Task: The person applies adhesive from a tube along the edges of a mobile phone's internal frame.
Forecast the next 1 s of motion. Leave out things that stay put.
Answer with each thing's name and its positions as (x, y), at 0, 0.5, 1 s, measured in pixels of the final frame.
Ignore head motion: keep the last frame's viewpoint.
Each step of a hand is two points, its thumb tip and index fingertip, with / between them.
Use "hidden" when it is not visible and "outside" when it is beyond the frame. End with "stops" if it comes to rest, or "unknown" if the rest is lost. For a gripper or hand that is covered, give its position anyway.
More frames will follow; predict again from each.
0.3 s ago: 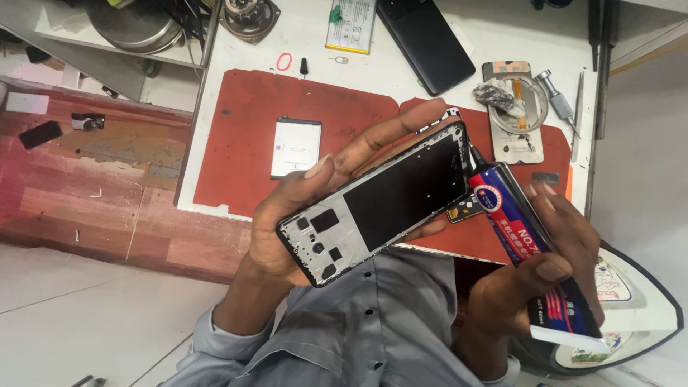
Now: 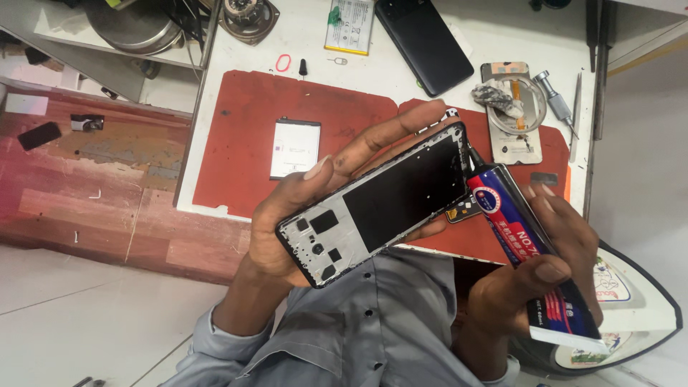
right hand: (557, 261)/(541, 205) (554, 262)/(543, 207) (563, 274)/(545, 214)

